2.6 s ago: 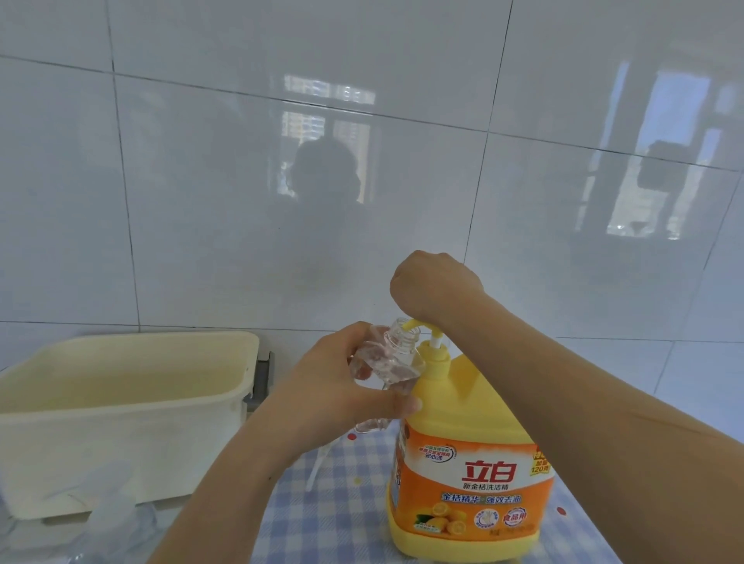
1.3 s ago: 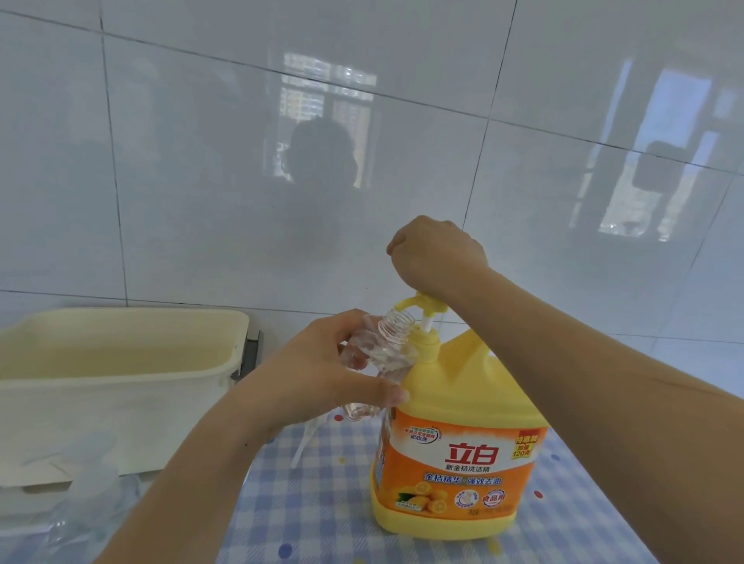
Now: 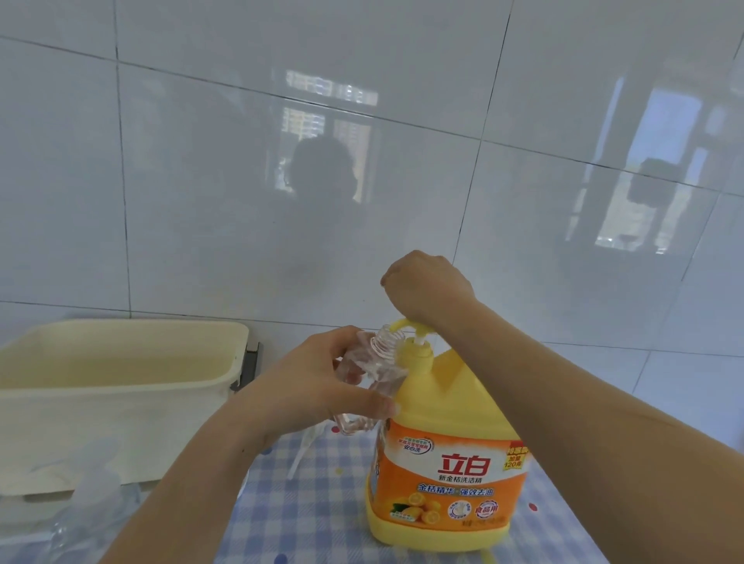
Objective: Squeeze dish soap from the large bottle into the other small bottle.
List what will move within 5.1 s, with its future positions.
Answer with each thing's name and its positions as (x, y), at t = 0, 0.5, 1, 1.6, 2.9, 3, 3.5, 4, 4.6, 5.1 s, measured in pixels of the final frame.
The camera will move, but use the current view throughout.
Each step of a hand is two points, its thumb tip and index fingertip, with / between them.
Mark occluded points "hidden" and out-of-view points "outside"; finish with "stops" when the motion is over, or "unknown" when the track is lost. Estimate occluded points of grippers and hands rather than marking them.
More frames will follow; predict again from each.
left hand: (405, 409)/(395, 355) (407, 392)/(391, 343) (398, 415)/(387, 363) (404, 405)/(398, 352) (404, 415)/(392, 364) (404, 415)/(391, 366) (412, 406)/(398, 349) (410, 399)/(393, 343) (406, 418)/(391, 366) (409, 413)/(395, 359)
right hand: (403, 287)/(388, 299) (402, 278)/(382, 277) (401, 308)/(397, 317) (406, 284)/(383, 289) (406, 305)/(402, 309) (406, 304)/(402, 306) (420, 259)/(397, 257) (407, 280)/(390, 282) (405, 308)/(404, 309) (404, 288)/(399, 294)

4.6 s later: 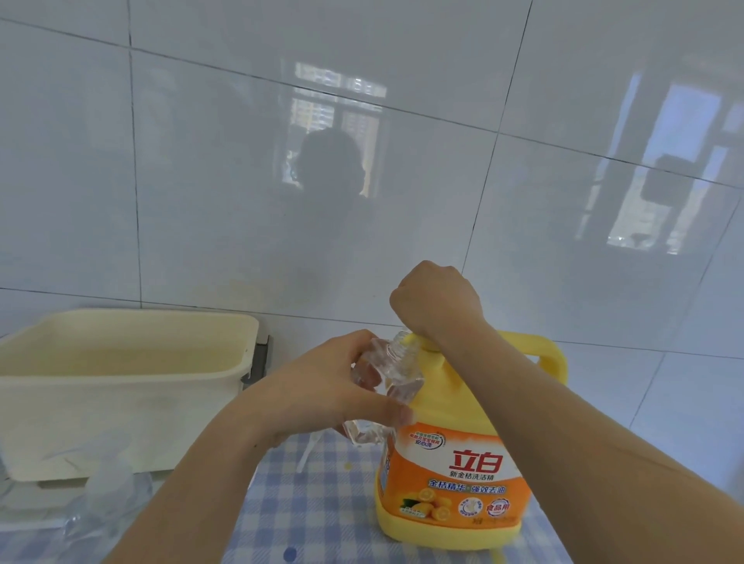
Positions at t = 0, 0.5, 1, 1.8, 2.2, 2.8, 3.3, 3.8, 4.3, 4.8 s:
small clear square bottle: (384, 390) (385, 384) (385, 373) (387, 393) (389, 389) (392, 378) (385, 396) (387, 401) (380, 387) (377, 390)
left hand: (420, 415)/(404, 361) (423, 410)/(408, 354) (426, 396)/(402, 342) (420, 415)/(405, 359) (424, 412)/(408, 356) (426, 386)/(416, 340) (421, 409)/(409, 365) (423, 414)/(414, 367) (423, 392)/(402, 348) (417, 404)/(387, 365)
right hand: (418, 304)/(418, 305) (417, 284)/(412, 289) (419, 275)/(407, 281) (415, 302)/(411, 303) (412, 297)/(404, 305) (419, 270)/(400, 270) (418, 297)/(410, 300) (416, 296)/(409, 302) (414, 272)/(394, 271) (420, 271)/(393, 267)

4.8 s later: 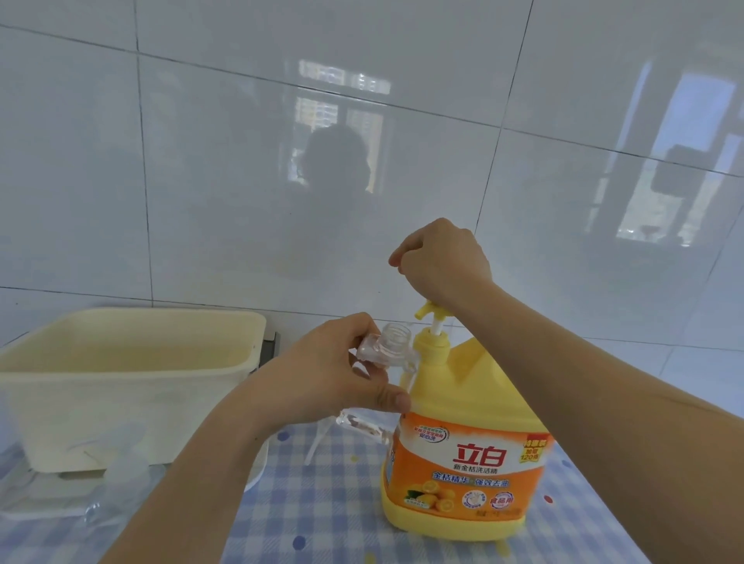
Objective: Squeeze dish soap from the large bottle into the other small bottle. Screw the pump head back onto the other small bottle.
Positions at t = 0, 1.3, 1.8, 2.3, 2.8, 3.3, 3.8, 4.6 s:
small clear square bottle: (381, 384) (271, 489) (270, 495) (272, 500) (272, 495) (272, 494) (270, 495) (293, 474)
white pump head with tube: (321, 435) (321, 435) (321, 435) (321, 435) (322, 432) (323, 429) (325, 426) (325, 345)
left hand: (420, 397)/(390, 359) (305, 491)/(275, 454) (305, 497)/(270, 444) (279, 507)/(280, 471) (278, 496)/(283, 461) (275, 491)/(286, 464) (276, 489)/(281, 464) (316, 471)/(305, 461)
right hand: (423, 267)/(397, 263) (360, 446)/(324, 436) (351, 484)/(335, 424) (334, 429)/(330, 394) (324, 423)/(332, 408) (317, 431)/(317, 416) (306, 389)/(312, 376) (323, 338)/(327, 319)

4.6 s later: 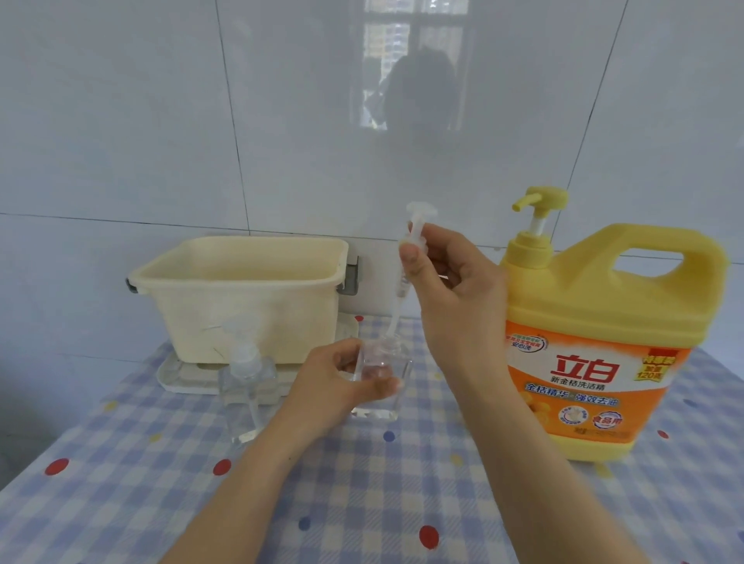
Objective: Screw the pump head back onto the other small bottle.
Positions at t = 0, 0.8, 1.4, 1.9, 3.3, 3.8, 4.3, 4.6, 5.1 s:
small clear square bottle: (381, 378) (373, 367) stops
white pump head with tube: (410, 250) (382, 294) (380, 304) (384, 306) (389, 310) (378, 305) (384, 310) stops
left hand: (403, 377)/(392, 369) (391, 359)/(387, 340) (392, 357)/(387, 339) (394, 362)/(389, 342) (400, 365)/(392, 339) (392, 357)/(386, 334) (395, 362)/(389, 340) stops
right hand: (408, 242)/(410, 226) (390, 297)/(380, 281) (385, 309)/(379, 291) (372, 318)/(389, 301) (367, 327)/(374, 315) (372, 322)/(366, 300) (364, 329)/(373, 307) (372, 325)/(372, 307) (369, 328)/(372, 301)

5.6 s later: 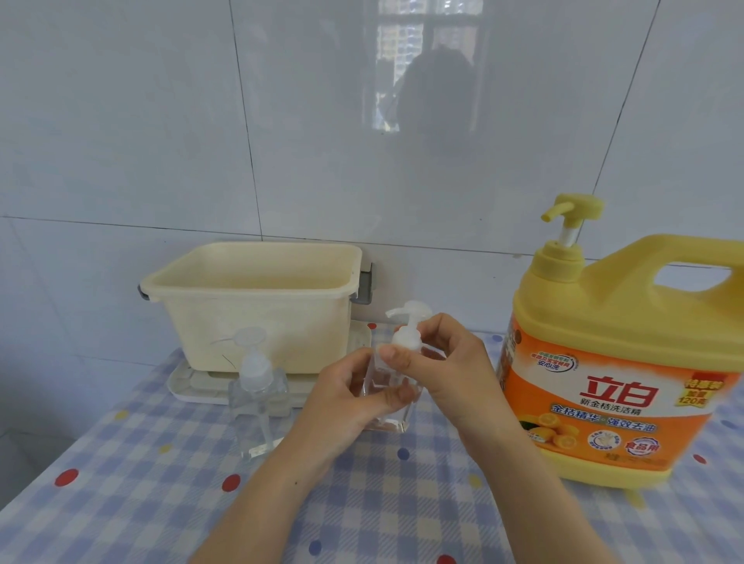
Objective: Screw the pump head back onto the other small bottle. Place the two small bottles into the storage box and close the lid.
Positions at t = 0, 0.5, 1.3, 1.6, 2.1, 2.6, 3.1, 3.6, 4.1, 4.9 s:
small clear square bottle: (391, 390) (396, 392) (398, 393) (395, 381) (376, 369) (381, 390) (364, 407) stops
white pump head with tube: (408, 330) (412, 327) (407, 324) (410, 320) (400, 312) (380, 332) (367, 353) stops
large yellow dish soap bottle: (621, 361) (621, 361) (621, 361) (621, 361) (621, 361) (621, 361) (621, 361) (621, 361) (589, 363) (692, 294)
left hand: (420, 388)/(408, 363) (424, 388)/(413, 359) (432, 395)/(423, 365) (426, 373)/(412, 359) (413, 366)/(388, 355) (405, 380)/(387, 370) (391, 403)/(366, 377) (453, 394)/(409, 315) (608, 435)/(521, 337) (722, 350)/(641, 282)
right hand: (377, 345)/(400, 338) (386, 340)/(401, 337) (395, 342)/(385, 331) (386, 327)/(388, 323) (380, 317)/(388, 306) (383, 301)/(373, 274) (389, 324)/(359, 308) (566, 330)/(537, 306) (716, 412)/(697, 370) outside

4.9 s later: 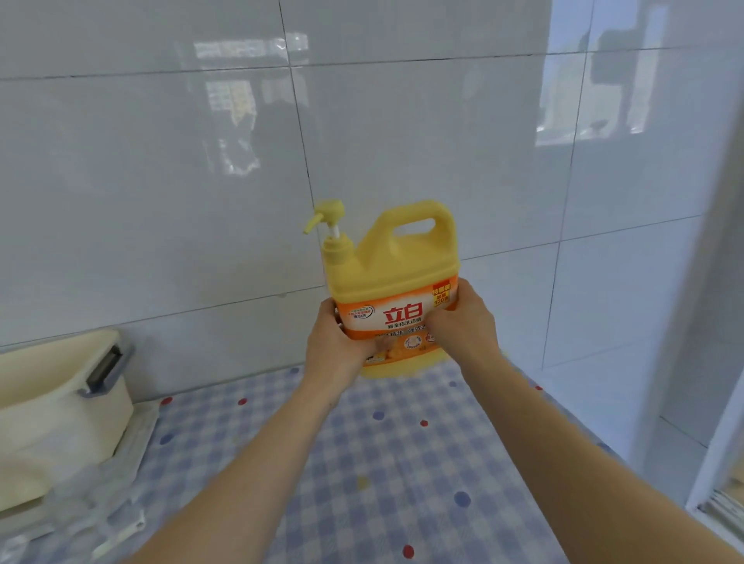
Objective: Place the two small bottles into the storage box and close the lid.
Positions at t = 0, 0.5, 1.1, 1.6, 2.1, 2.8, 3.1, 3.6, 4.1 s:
large yellow dish soap bottle: (395, 297) (431, 290) stops
cream plastic storage box: (56, 413) (56, 413) (56, 413) (56, 413) (75, 415) (147, 371) (231, 354) (306, 381) (317, 390)
left hand: (400, 338)/(354, 298) (425, 323)/(393, 288) (394, 314)/(355, 278) (142, 320)/(138, 295) outside outside (33, 303)/(36, 291) (242, 367)/(243, 353) (106, 396)/(87, 385)
right hand: (438, 314)/(433, 287) (461, 299)/(460, 283) (452, 299)/(467, 277) (200, 344)/(173, 336) (65, 365)/(101, 381) (158, 336)/(170, 344) (250, 325)/(260, 335) (363, 354)/(369, 362) (377, 367)/(401, 333)

